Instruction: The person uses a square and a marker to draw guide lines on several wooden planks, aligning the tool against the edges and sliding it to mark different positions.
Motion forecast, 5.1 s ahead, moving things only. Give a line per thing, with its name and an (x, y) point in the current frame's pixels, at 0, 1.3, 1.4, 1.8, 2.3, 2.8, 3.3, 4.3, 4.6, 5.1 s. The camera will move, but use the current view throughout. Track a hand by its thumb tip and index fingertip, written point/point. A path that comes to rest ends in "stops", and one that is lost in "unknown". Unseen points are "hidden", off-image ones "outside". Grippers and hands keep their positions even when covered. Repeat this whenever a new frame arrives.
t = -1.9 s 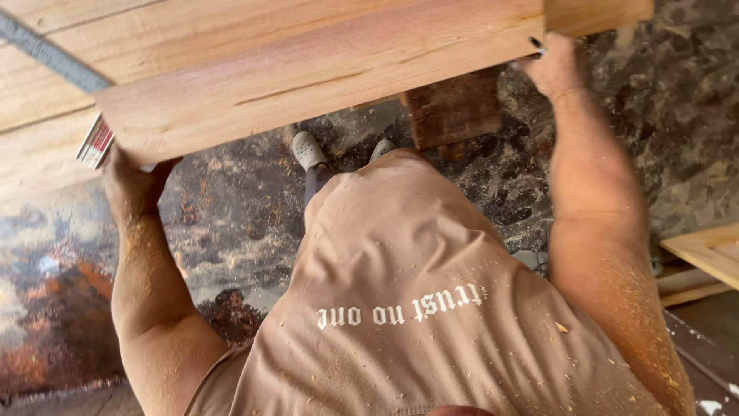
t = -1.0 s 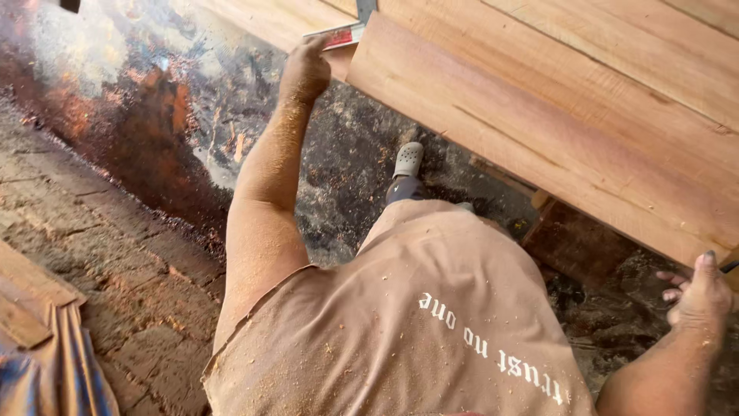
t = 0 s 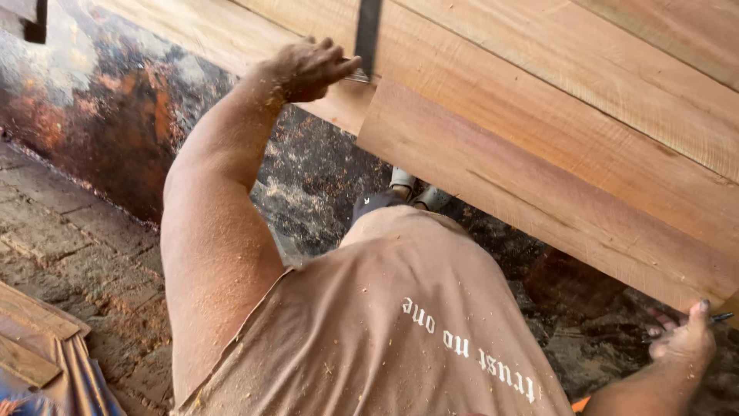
short wooden plank with dark streak: (548, 196) (344, 83) (326, 81) (323, 84) (323, 90) (345, 86) (319, 85) (348, 97) stops
metal try square: (366, 49) hidden hidden outside outside outside outside outside outside outside
white marker pen with black tip: (716, 319) (529, 202) (514, 192) (501, 195) (497, 196) (517, 216) (501, 213) (493, 211) (491, 258) (415, 292)
left hand: (327, 63)/(353, 50) outside outside outside outside (154, 33)/outside (170, 41)/(160, 16) (141, 39)/(131, 22) outside outside
right hand: (710, 295)/(687, 298) (516, 194)/(513, 200) (501, 183)/(494, 192) (493, 182)/(487, 197) (488, 183)/(480, 195) (492, 208)/(501, 208) (474, 199)/(492, 200) (473, 208)/(491, 207) (482, 243)/(481, 241) (412, 280)/(413, 278)

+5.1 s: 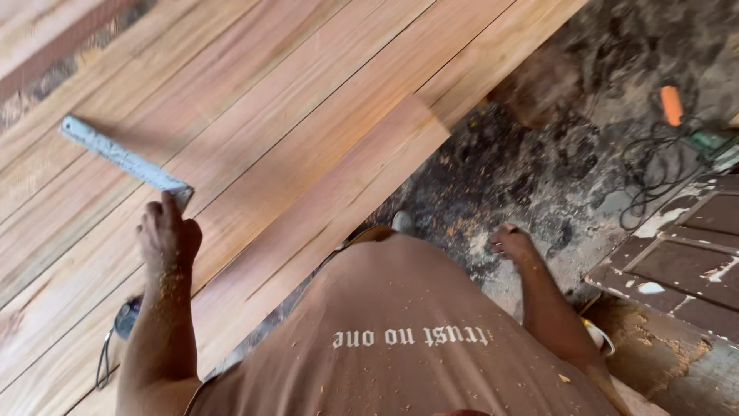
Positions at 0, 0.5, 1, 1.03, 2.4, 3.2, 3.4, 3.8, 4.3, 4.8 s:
metal try square: (150, 173) (387, 277) (458, 198) (454, 194) (437, 169) (438, 167) (440, 167) (439, 167) (440, 164) (439, 188)
white marker pen with black tip: (508, 231) (509, 213) (509, 196) (508, 196) (467, 190) (443, 187) (429, 175) (427, 173) (462, 171) (504, 187)
left hand: (179, 224)/(168, 188) (342, 261)/(328, 248) (419, 213)/(407, 217) (415, 208)/(403, 212) (405, 181)/(399, 183) (406, 182)/(398, 184) (408, 182)/(401, 183) (408, 182)/(402, 183) (411, 179)/(402, 180) (419, 198)/(414, 191)
right hand: (495, 230)/(493, 228) (522, 177)/(516, 170) (514, 208)/(512, 190) (513, 209)/(510, 191) (480, 203)/(468, 188) (456, 200)/(447, 188) (443, 187)/(432, 176) (438, 183)/(428, 175) (475, 176)/(457, 170) (512, 194)/(495, 185)

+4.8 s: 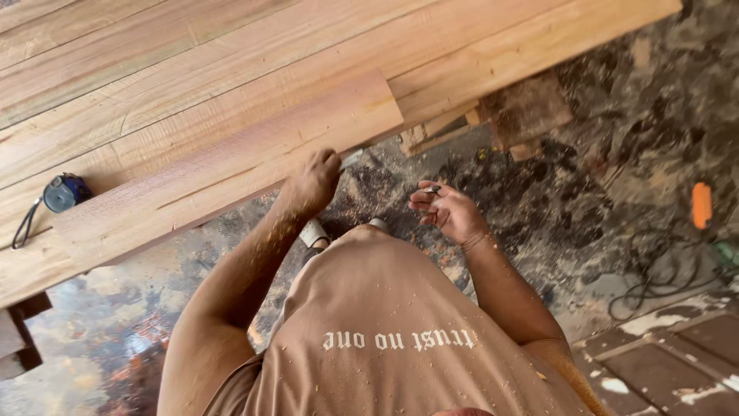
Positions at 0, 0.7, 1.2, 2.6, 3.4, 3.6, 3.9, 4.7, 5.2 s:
metal try square: (350, 159) (207, 351) (120, 273) (132, 257) (133, 248) (133, 247) (143, 259) (149, 267) (143, 261)
white marker pen with black tip: (431, 191) (182, 328) (110, 251) (107, 254) (23, 285) (32, 282) (88, 288) (125, 276) (98, 300)
left hand: (339, 170)/(337, 163) (212, 348)/(219, 343) (173, 263)/(168, 259) (150, 210)/(145, 247) (138, 217)/(135, 248) (140, 215)/(134, 248) (140, 215)/(131, 252) (136, 217)/(127, 254) (134, 219)/(129, 249)
right hand: (436, 200)/(424, 187) (183, 338)/(196, 322) (117, 260)/(129, 254) (112, 260)/(113, 252) (42, 298)/(49, 290) (56, 294)/(64, 288) (97, 292)/(106, 287) (122, 276)/(126, 269) (85, 295)/(83, 287)

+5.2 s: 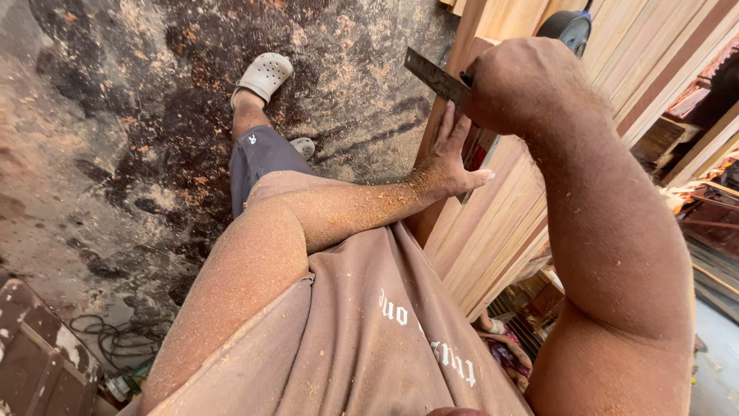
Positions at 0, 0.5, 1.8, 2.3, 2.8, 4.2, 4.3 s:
metal try square: (445, 83) (451, 89) (434, 85) (453, 105) (384, 209) (515, 121) (514, 121)
white marker pen with black tip: (466, 79) (500, 80) (448, 70) (574, 119) (522, 255) (544, 154) (545, 154)
left hand: (492, 178)/(470, 96) (485, 168)/(461, 93) (492, 181)/(467, 100) (467, 167)/(449, 103) (373, 237)/(380, 220) (485, 143)/(476, 123) (486, 142)/(477, 123)
right hand: (488, 102)/(494, 94) (495, 95)/(489, 90) (463, 97)/(471, 89) (550, 111)/(539, 98) (524, 241)/(524, 235) (523, 138)/(532, 131) (523, 139)/(532, 131)

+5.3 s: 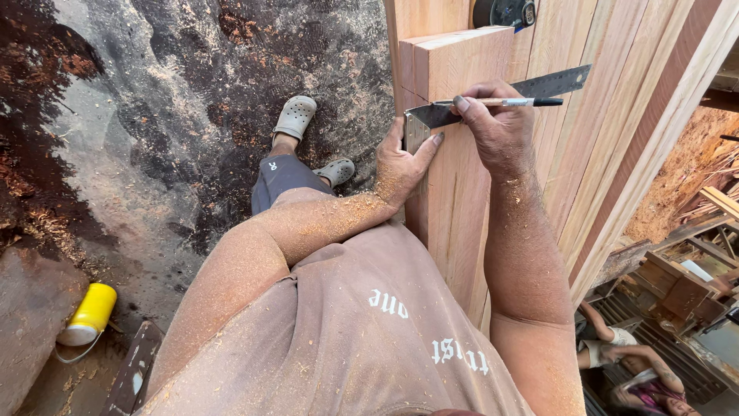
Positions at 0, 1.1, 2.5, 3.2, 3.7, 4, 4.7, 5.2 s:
metal try square: (445, 112) (463, 112) (442, 296) (443, 297) (446, 302) stops
white marker pen with black tip: (502, 103) (589, 135) (416, 312) (415, 311) (414, 316) (422, 351) (433, 343) (448, 326)
left hand: (438, 137)/(425, 122) (434, 143)/(423, 131) (399, 297)/(428, 305) (401, 305)/(426, 308) (402, 309)/(425, 308) (402, 302)/(425, 307) (404, 306)/(425, 310) (411, 308)/(427, 311)
right hand: (461, 99)/(465, 96) (557, 118)/(550, 111) (412, 305)/(410, 299) (411, 305)/(410, 300) (414, 314)/(407, 304) (432, 346)/(421, 334) (442, 336)/(440, 326) (456, 318)/(458, 315)

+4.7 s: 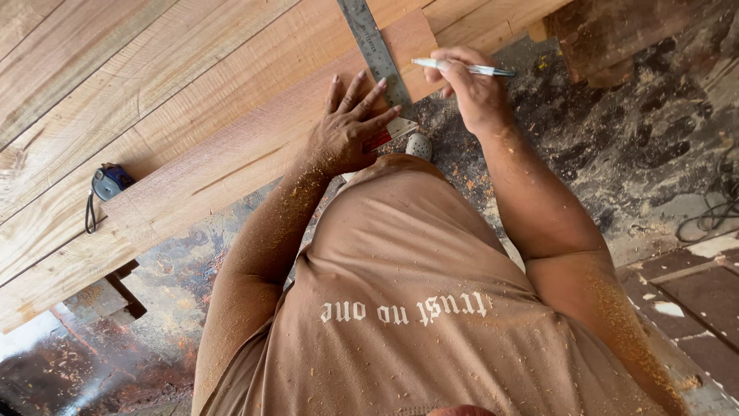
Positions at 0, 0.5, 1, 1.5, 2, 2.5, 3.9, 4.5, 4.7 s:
short wooden plank with dark streak: (271, 139) (271, 139) (271, 139) (271, 139) (279, 123) (331, 116) (226, 158) (210, 166) (210, 166)
metal try square: (381, 67) (381, 68) (383, 69) (197, 177) (128, 238) (189, 273) (155, 281) (142, 200) (141, 201)
white marker pen with black tip: (468, 68) (419, 60) (475, 114) (387, 154) (345, 165) (371, 140) (256, 176) (79, 186) (65, 210)
left hand: (390, 153)/(401, 108) (390, 143)/(400, 107) (387, 150)/(395, 104) (211, 207)/(194, 196) (134, 237)/(134, 227) (200, 276)/(196, 273) (191, 288)/(191, 280) (175, 215)/(183, 216) (171, 212)/(180, 217)
right hand: (444, 62)/(434, 65) (396, 57)/(395, 49) (445, 115)/(442, 114) (383, 155)/(381, 155) (336, 138)/(327, 147) (340, 125)/(361, 111) (264, 184)/(224, 159) (92, 203)/(91, 192) (90, 222)/(80, 219)

